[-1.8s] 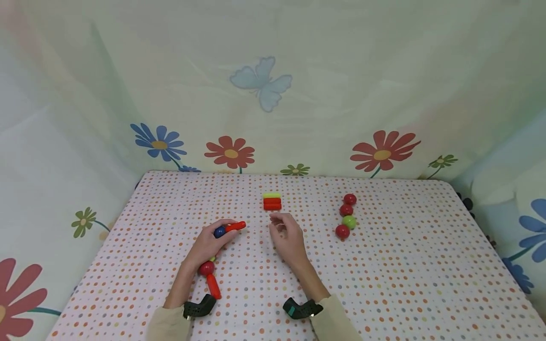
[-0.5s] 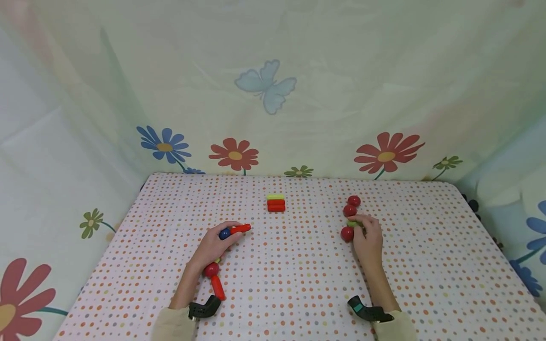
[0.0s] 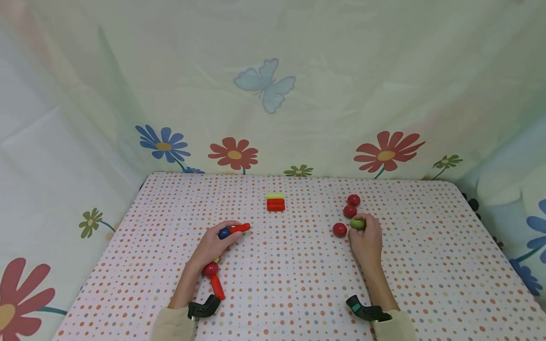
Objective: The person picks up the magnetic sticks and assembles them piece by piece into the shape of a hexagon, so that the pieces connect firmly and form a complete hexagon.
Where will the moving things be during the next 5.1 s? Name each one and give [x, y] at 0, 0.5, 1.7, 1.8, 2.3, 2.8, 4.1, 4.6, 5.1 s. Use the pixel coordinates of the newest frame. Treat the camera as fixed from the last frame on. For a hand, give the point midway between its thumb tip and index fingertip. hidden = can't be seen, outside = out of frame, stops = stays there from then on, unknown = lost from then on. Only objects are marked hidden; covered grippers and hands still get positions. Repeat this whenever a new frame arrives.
green magnetic ball: [357, 224] [364, 222] [366, 215] [366, 216] [341, 216] [280, 226] [252, 221] [238, 221] [233, 223]
left hand: [253, 229] [254, 229] [253, 230] [255, 230] [255, 230] [256, 231] [253, 231] [242, 222] [239, 222]
right hand: [367, 223] [373, 221] [375, 217] [375, 218] [354, 220] [293, 227] [288, 232] stops

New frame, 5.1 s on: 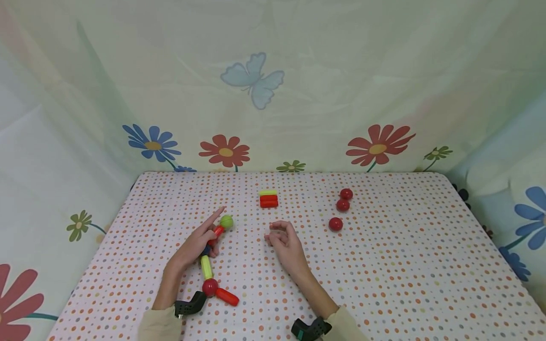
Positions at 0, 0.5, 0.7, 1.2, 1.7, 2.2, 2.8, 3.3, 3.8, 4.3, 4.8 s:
red magnetic stick: [269, 205] [269, 205] [269, 205] [269, 205] [269, 205] [269, 205] [269, 204] [268, 208] [253, 221] [249, 225] [249, 226]
left hand: [232, 220] [236, 224] [241, 224] [245, 225] stops
right hand: [283, 229] [283, 230] [283, 229] [281, 225] [288, 209] [283, 206] [282, 207] [281, 210] [268, 219] [263, 223] [264, 223]

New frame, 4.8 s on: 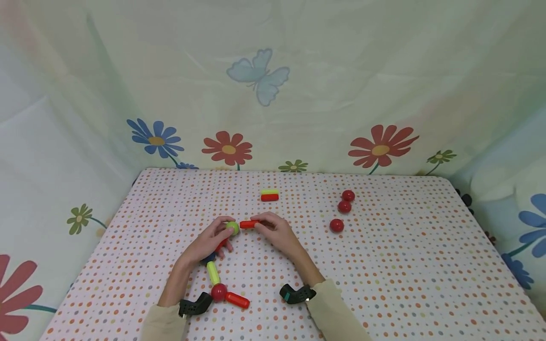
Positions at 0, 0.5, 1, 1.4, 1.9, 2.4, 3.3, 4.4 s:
magnetic stick and ball chain: [212, 273] [217, 282] stops
right hand: [264, 222] [264, 223] [265, 223] [267, 225] [285, 226] [341, 216] [338, 223] [337, 217]

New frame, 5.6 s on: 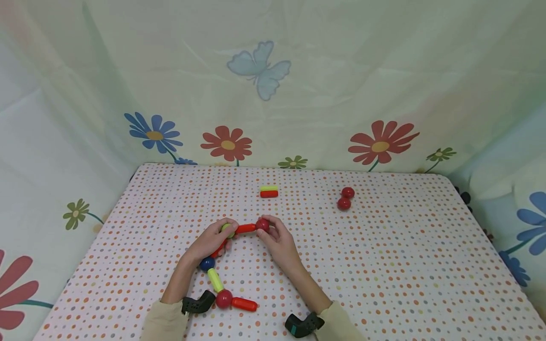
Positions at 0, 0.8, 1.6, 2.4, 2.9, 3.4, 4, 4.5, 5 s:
green magnetic ball: [227, 229] [227, 228] [226, 230] [223, 234] [223, 233] [224, 231] [223, 230] [216, 227] hidden
red magnetic stick: [246, 228] [246, 227] [243, 228] [239, 234] [239, 231] [241, 231] [239, 228] [230, 221] [218, 225]
red magnetic ball: [263, 224] [262, 224] [259, 224] [256, 236] [256, 231] [257, 229] [256, 226] [246, 215] [231, 216]
left hand: [251, 229] [252, 224] [249, 223] [245, 224] [246, 226] [254, 231] [254, 230] [247, 221] [235, 215]

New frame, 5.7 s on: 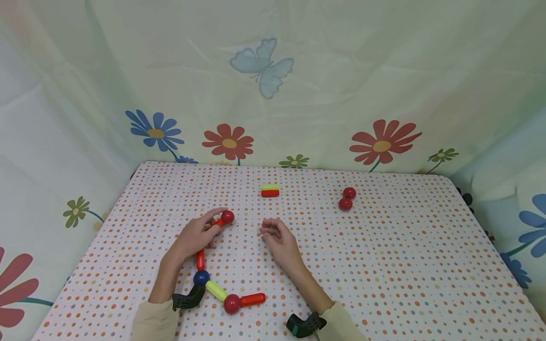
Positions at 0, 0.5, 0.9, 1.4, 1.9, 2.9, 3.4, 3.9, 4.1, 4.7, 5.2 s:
magnetic stick and ball chain: [216, 291] [216, 291] [215, 290] [217, 288] [216, 285] [218, 275] [219, 274] [220, 275] [220, 276] [219, 282] [225, 292]
red magnetic stick: [215, 225] [212, 225] [212, 227] [217, 224] [220, 225] [223, 220] [227, 220] [234, 222] [235, 223] [226, 226] [224, 230]
red magnetic ball: [227, 217] [224, 218] [225, 220] [230, 215] [235, 216] [236, 213] [242, 215] [249, 217] [249, 218] [239, 220] [235, 221]
left hand: [235, 220] [237, 219] [237, 220] [236, 222] [239, 224] [237, 221] [241, 221] [248, 222] stops
right hand: [275, 228] [265, 237] [253, 287] [260, 301] [256, 299] [259, 285] [260, 284] [259, 283] [258, 282] [264, 268] [269, 257]

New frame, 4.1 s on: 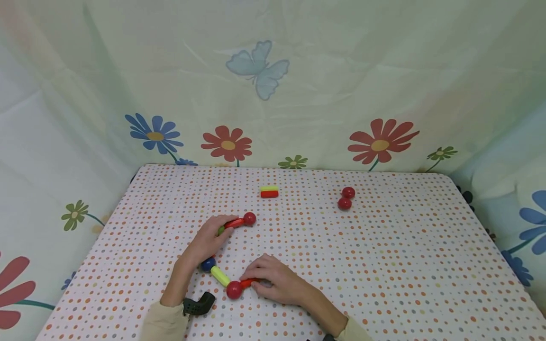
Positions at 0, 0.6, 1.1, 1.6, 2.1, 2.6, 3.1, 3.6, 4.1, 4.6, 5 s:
magnetic stick and ball chain: [220, 277] [220, 283] [226, 293] [226, 295] [227, 302] [232, 305] [233, 306] [235, 306] stops
green magnetic ball: [220, 230] hidden hidden hidden [201, 258] [209, 259] stops
red magnetic stick: [235, 224] [226, 227] [224, 231] [220, 230] [212, 247] [219, 248] stops
red magnetic ball: [249, 219] [239, 221] [235, 222] [229, 223] [225, 230] [232, 230] stops
red magnetic stick: [269, 194] [269, 194] [269, 194] [269, 194] [269, 194] [268, 195] [272, 203] [260, 217] [251, 226] stops
left hand: [248, 223] [243, 222] [247, 224] [242, 225] [239, 231] [245, 230] [243, 227] stops
right hand: [259, 283] [264, 268] [269, 257] [272, 254] [276, 245] [281, 203] [282, 203] [268, 217] [260, 226] stops

